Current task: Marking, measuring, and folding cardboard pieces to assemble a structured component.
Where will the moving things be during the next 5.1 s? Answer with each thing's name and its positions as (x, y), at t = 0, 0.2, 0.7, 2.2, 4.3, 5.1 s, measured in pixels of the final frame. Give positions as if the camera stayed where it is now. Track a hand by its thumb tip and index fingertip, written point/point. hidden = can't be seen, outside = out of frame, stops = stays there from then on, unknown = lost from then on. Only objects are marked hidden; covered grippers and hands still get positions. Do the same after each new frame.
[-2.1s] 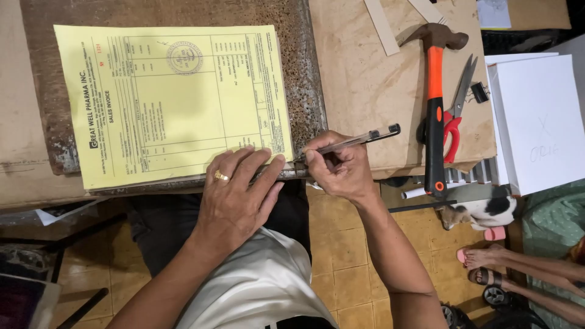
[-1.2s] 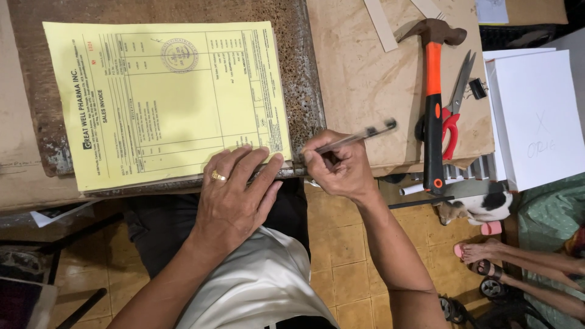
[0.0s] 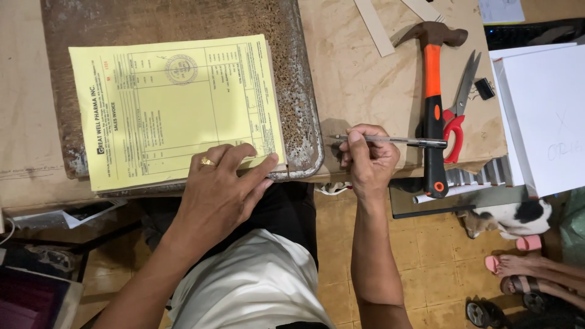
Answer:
yellow sales invoice stack: (179, 111) (179, 112) (175, 113) outside hidden outside
clear ballpoint pen: (390, 140) (390, 139) (388, 139) (395, 127) (310, 75) (310, 75)
left hand: (266, 182)/(273, 161) (267, 183)/(273, 163) (235, 186)/(236, 140) outside (92, 186)/(71, 176) outside
right hand: (354, 133)/(350, 134) (354, 132)/(349, 133) (354, 133)/(348, 135) (363, 121)/(356, 124) (296, 161)/(294, 151) (277, 159)/(284, 141)

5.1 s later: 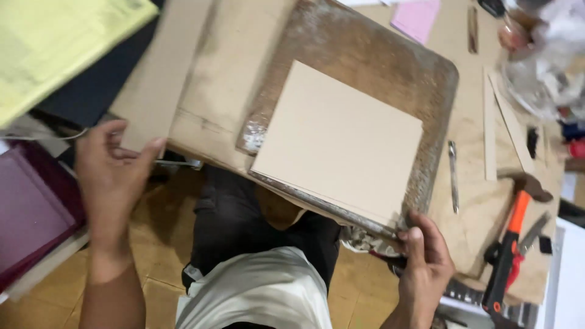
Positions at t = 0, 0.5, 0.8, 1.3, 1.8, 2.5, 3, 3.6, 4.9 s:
wide cardboard strip: (163, 69) (314, 202) (326, 218) (343, 221) (411, 210) (262, 198) (422, 178) (372, 153) (338, 211)
left hand: (157, 142)/(124, 124) (209, 190)/(208, 171) (240, 190)/(242, 175) (246, 185)/(259, 168) (180, 129)/(173, 105) (186, 184)/(191, 173) (245, 174)/(246, 156) (253, 182)/(253, 158) (258, 179)/(245, 157)
right hand: (416, 231)/(418, 217) (411, 250)/(434, 218) (410, 241)/(425, 226) (418, 246)/(430, 229) (435, 251)/(441, 244) (362, 207)/(366, 182) (477, 253)/(467, 239) (447, 233)/(437, 217) (415, 239)/(432, 235)

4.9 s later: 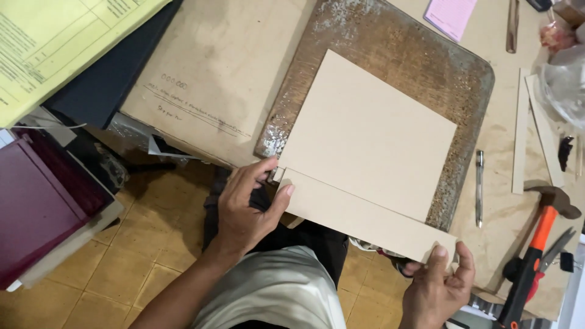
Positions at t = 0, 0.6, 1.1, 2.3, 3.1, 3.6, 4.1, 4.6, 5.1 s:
wide cardboard strip: (366, 218) (361, 221) (359, 218) stops
left hand: (288, 185)/(276, 161) (284, 181)/(274, 160) (283, 177)/(274, 161) (287, 186)/(275, 166) (287, 182)/(278, 166) (341, 250)/(346, 197) (333, 235)/(340, 192) stops
right hand: (444, 249)/(460, 244) (441, 252)/(452, 245) (437, 252)/(449, 246) (436, 249)/(446, 242) stops

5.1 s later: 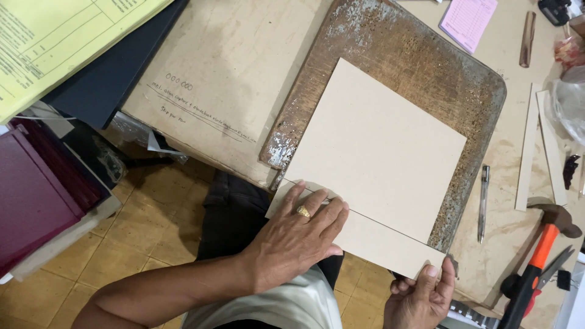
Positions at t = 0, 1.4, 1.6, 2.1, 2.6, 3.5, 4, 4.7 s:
clear ballpoint pen: (484, 203) (484, 203) (484, 203) (484, 203) (484, 203) (505, 288) (484, 280) (482, 279)
left hand: (339, 252)/(345, 206) (340, 251)/(354, 207) (340, 252)/(354, 207) (337, 252)/(353, 206) (344, 249)/(362, 212) (345, 252)/(363, 216) stops
right hand: (435, 266)/(446, 258) (433, 263)/(443, 256) (435, 265)/(445, 256) (433, 264)/(445, 256) (433, 266)/(438, 255) (469, 269)/(466, 265) (453, 261)/(448, 258) (451, 261)/(447, 257)

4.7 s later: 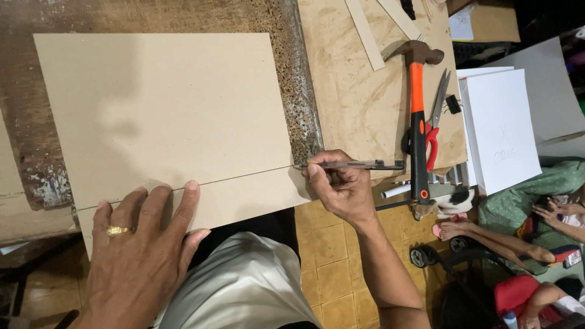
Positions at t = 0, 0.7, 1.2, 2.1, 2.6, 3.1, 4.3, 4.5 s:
clear ballpoint pen: (349, 165) (352, 167) (350, 166) (351, 167) (351, 165) (366, 93) (334, 118) (334, 118)
wide cardboard strip: (212, 204) (213, 204) (213, 204) (214, 203) (213, 204) (207, 206) (251, 190) (245, 187)
left hand: (203, 232)/(191, 190) (203, 232)/(191, 189) (203, 232)/(191, 189) (203, 232)/(191, 190) (203, 233)/(191, 189) (197, 239)/(188, 189) (102, 110)/(53, 50) (87, 88)/(40, 57)
right hand: (312, 168)/(310, 166) (315, 169)/(312, 166) (313, 169)/(309, 167) (314, 170)/(310, 167) (317, 166)/(313, 160) (353, 113)/(358, 136) (358, 193)/(356, 178) (352, 189)/(351, 173)

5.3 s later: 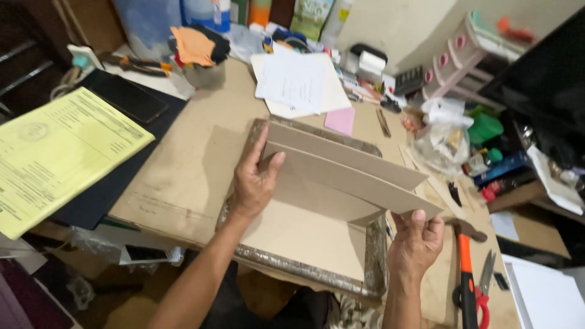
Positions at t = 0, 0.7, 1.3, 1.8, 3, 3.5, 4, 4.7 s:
wide cardboard strip: (352, 181) (358, 225) (365, 227) (367, 227) (337, 219) (324, 220) (325, 223) (355, 234)
large cardboard sheet: (329, 187) (340, 238) (347, 242) (350, 241) (317, 244) (301, 247) (304, 247) (339, 264)
left hand: (281, 158)/(263, 125) (284, 211)/(269, 186) (296, 213)/(275, 185) (299, 213)/(276, 185) (278, 212)/(258, 189) (263, 220)/(242, 193) (267, 221)/(245, 195) (295, 241)/(276, 212)
right hand: (423, 214)/(423, 221) (431, 249)/(447, 247) (445, 251)/(453, 254) (443, 253)/(462, 255) (417, 252)/(442, 250) (406, 250)/(427, 249) (400, 254)/(424, 252) (412, 267)/(437, 268)

